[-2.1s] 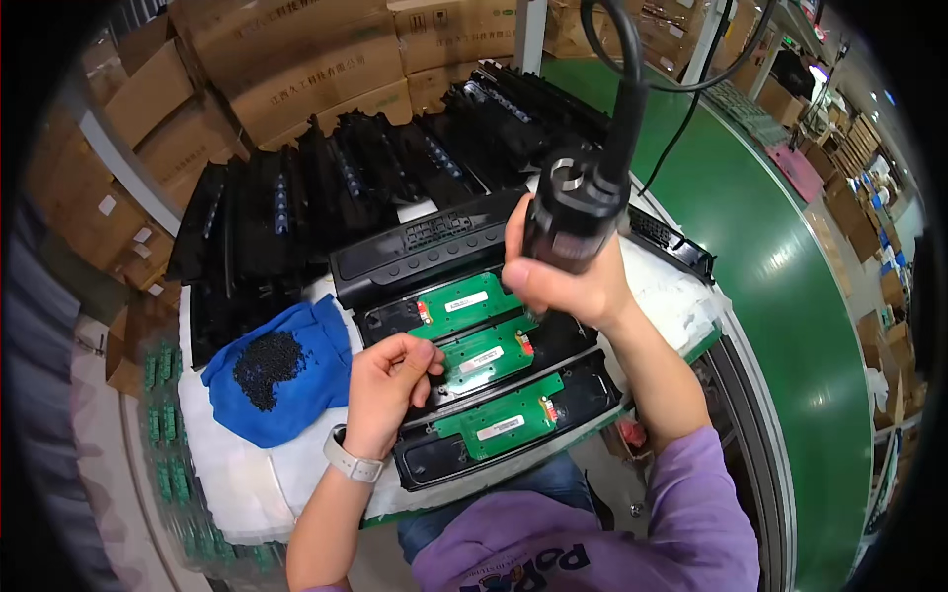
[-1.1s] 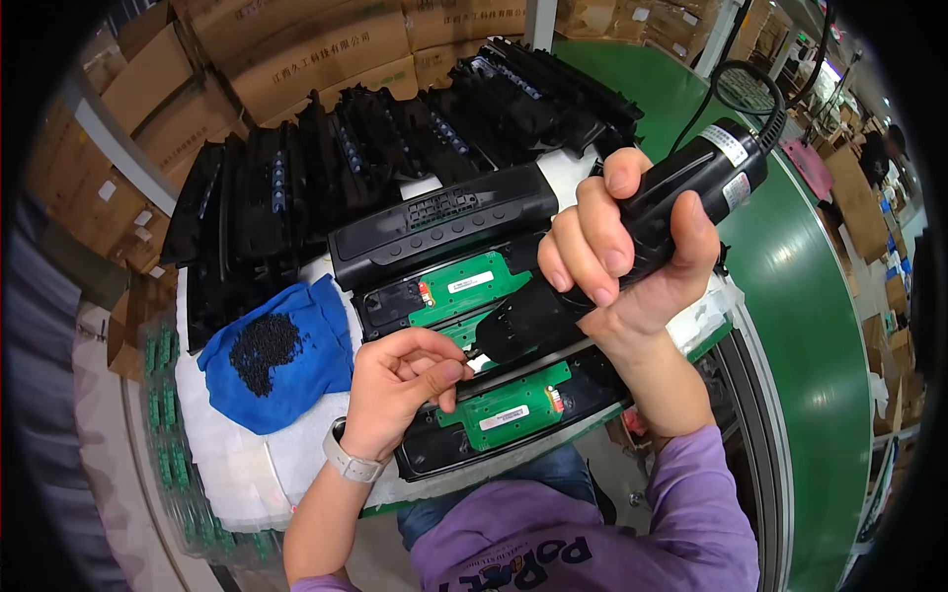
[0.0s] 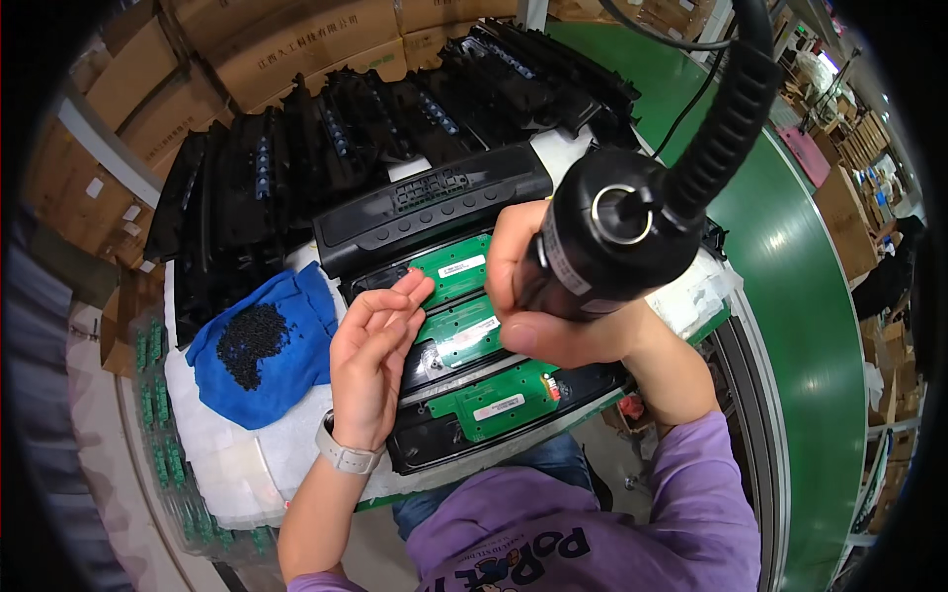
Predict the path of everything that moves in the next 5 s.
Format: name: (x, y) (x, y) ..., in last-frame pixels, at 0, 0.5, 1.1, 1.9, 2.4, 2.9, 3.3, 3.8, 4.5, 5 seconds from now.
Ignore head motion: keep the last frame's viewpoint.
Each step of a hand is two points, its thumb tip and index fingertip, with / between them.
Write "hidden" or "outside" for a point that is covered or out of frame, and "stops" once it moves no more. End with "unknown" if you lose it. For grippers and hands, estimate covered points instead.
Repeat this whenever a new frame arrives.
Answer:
black corded electric screwdriver: (581, 263) (599, 249) (636, 230) (453, 204) (391, 215) (379, 215) (360, 231) (463, 221) (588, 292) (575, 279)
left hand: (402, 317)/(406, 297) (405, 319)/(455, 302) (448, 348)/(457, 342) (278, 341)/(243, 318) (238, 353)/(235, 353) (243, 346)/(254, 346) (248, 341)/(263, 344) (336, 319)/(358, 321) (392, 339)/(412, 333) (392, 359)/(406, 340)
right hand: (498, 338)/(511, 287) (693, 239)/(591, 198) (724, 201)/(652, 163) (399, 231)/(396, 205) (339, 248)/(354, 224) (329, 245)/(345, 232) (301, 310)/(322, 278) (410, 297)/(388, 236) (695, 315)/(573, 220) (696, 217)/(605, 175)

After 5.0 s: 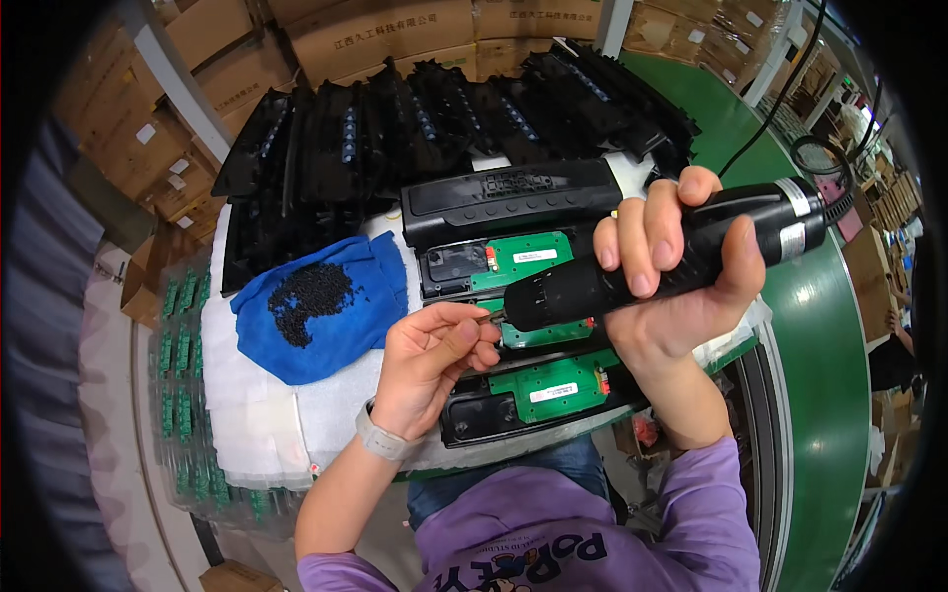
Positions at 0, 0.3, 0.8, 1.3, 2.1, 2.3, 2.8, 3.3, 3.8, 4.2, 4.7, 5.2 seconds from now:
black corded electric screwdriver: (667, 256) (678, 253) (631, 260) (605, 291) (677, 267) (668, 269) (698, 241) (681, 251) (661, 289) (696, 267) (682, 274) (667, 272)
left hand: (469, 324)/(482, 310) (489, 330)/(496, 326) (498, 342)/(501, 329) (501, 342)/(505, 325) (490, 344)/(491, 327) (496, 351)/(495, 331) (483, 340)/(491, 331) (511, 365)/(517, 353) (510, 350)/(515, 342) (513, 361)/(514, 349) (509, 361)/(507, 349) (507, 368)/(502, 337)
right hand: (755, 221)/(698, 180) (715, 211)/(655, 200) (574, 305)/(560, 261) (518, 360)/(529, 319) (751, 243)/(696, 208) (738, 239)/(687, 213) (698, 233)/(659, 222) (626, 293)/(614, 262) (581, 350)/(590, 311) (760, 232)/(717, 208) (743, 236)/(701, 216) (719, 217)/(683, 200)

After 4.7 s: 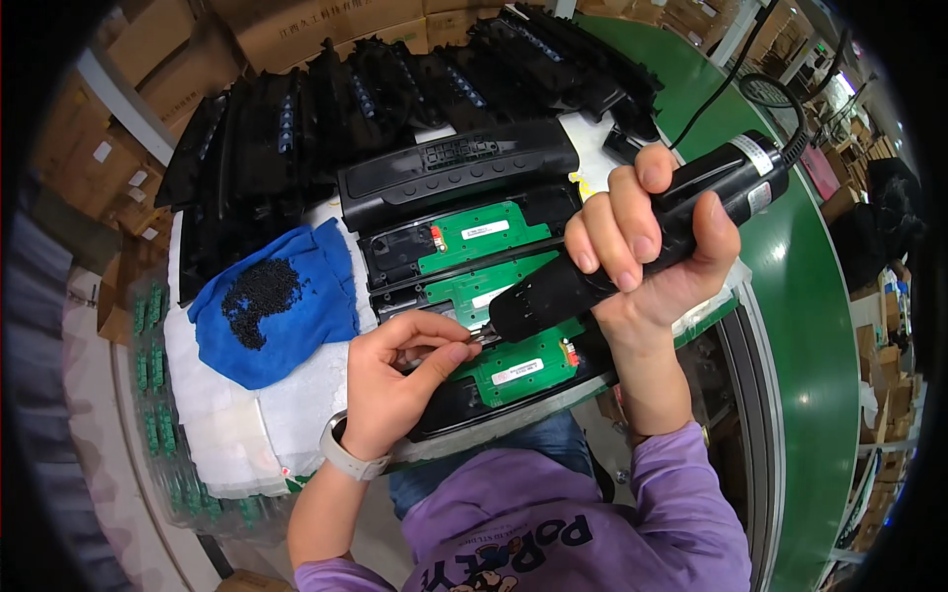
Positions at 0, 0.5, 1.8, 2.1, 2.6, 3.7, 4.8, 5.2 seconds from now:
black corded electric screwdriver: (644, 240) (628, 238) (628, 254) (627, 256) (603, 256) (431, 275) (568, 254) (561, 248)
left hand: (463, 347)/(461, 334) (462, 354)/(454, 322) (428, 344)/(428, 346) (444, 357)/(440, 349) (436, 362)/(426, 352) (263, 302)/(257, 308) (415, 363)/(410, 354) (418, 368)/(406, 346)
right hand: (716, 193)/(663, 172) (685, 172)/(640, 155) (736, 258)/(633, 204) (738, 237)/(653, 190) (675, 199)/(606, 172) (359, 379)/(367, 326) (682, 207)/(581, 176) (645, 189)/(560, 169)

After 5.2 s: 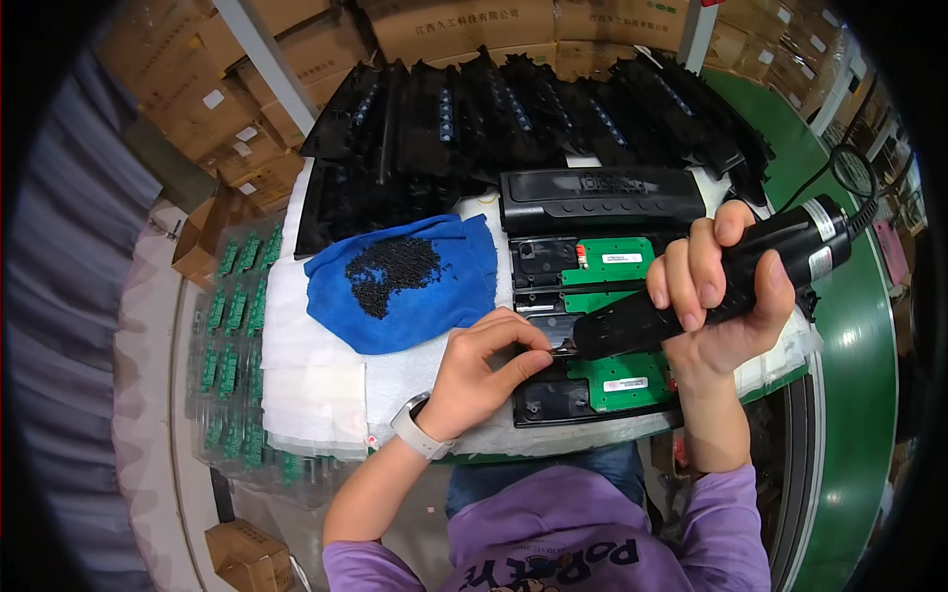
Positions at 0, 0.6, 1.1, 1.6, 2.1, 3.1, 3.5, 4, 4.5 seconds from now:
black corded electric screwdriver: (718, 284) (413, 99) (361, 145) (344, 169) (400, 149) (761, 285) (787, 306) (780, 301) (760, 306)
left hand: (548, 369)/(543, 347) (375, 264)/(368, 260) (378, 270)/(371, 263) (379, 272)/(372, 262) (375, 256)/(390, 252) (565, 392)/(561, 379) (601, 363)/(611, 355) (604, 352)/(608, 349) (599, 355)/(607, 345)
right hand: (779, 252)/(728, 226) (355, 103)/(366, 109) (312, 164)/(326, 153) (305, 197)/(314, 171) (355, 140)/(360, 123) (783, 270)/(707, 242) (762, 319)/(739, 282) (735, 324)/(727, 284) (703, 335)/(712, 312)

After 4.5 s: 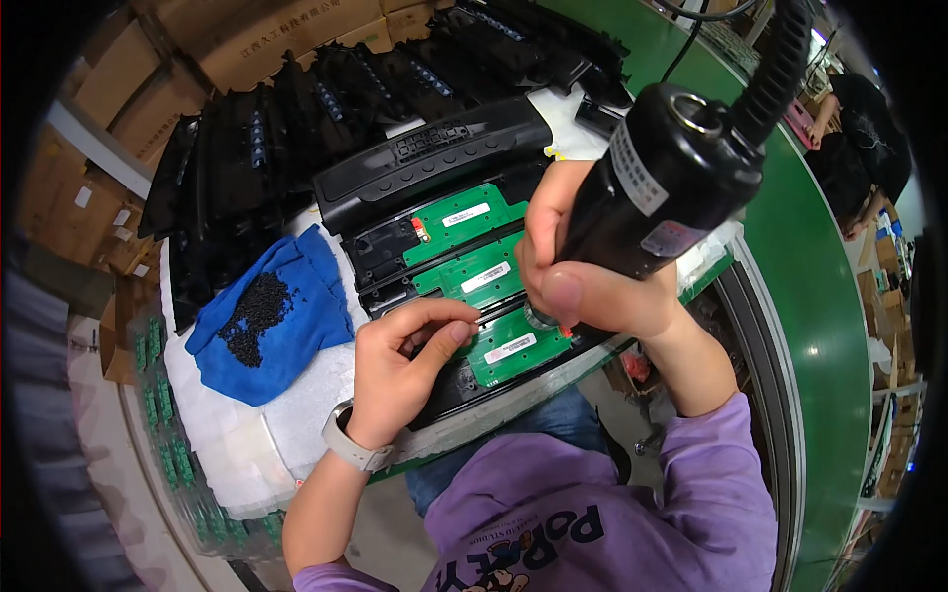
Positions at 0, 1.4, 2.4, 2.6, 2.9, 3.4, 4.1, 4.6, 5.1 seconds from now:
black corded electric screwdriver: (619, 219) (618, 273) (559, 369) (541, 346) (559, 210) (524, 233) (652, 296) (649, 346) (613, 325)
left hand: (465, 328)/(472, 314) (271, 317)/(252, 301) (257, 305)/(255, 296) (291, 304)/(296, 297) (359, 325)/(364, 309) (397, 343)/(397, 329) (393, 343)/(399, 330) (406, 354)/(414, 342) (400, 345)/(405, 334)
right hand: (537, 286)/(557, 247) (556, 341)/(519, 264) (469, 470)/(475, 386) (498, 475)/(468, 389) (642, 200)/(517, 165) (612, 209)/(504, 174) (677, 339)/(595, 266) (558, 438)/(561, 350) (511, 402)/(526, 351)

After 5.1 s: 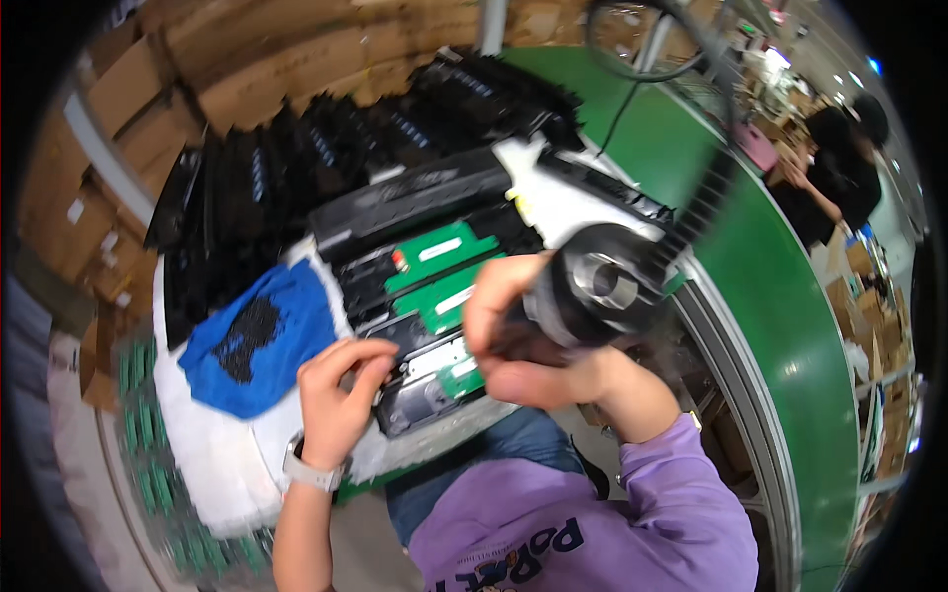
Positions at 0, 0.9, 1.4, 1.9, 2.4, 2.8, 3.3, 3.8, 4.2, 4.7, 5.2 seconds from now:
black corded electric screwdriver: (555, 308) (549, 233) (644, 275) (630, 266) (606, 295) (645, 247) (609, 246) (603, 253) (602, 254) (630, 208) (596, 199)
left hand: (383, 360)/(388, 351) (385, 380)/(377, 369) (251, 335)/(233, 322) (236, 340)/(230, 342) (346, 327)/(350, 337) (427, 354)/(420, 356) (439, 365)/(429, 362) (434, 361)/(423, 356) (433, 359)/(431, 358) (482, 414)/(474, 362) (481, 406)/(473, 363)
right hand: (479, 375)/(489, 334) (531, 230)/(484, 219) (611, 315)/(580, 271) (584, 301)/(570, 263) (542, 342)/(551, 308) (696, 238)/(630, 210) (662, 225)/(598, 209) (650, 200)/(613, 194) (650, 203)/(612, 195) (608, 207)/(586, 192) (547, 218)/(549, 211)

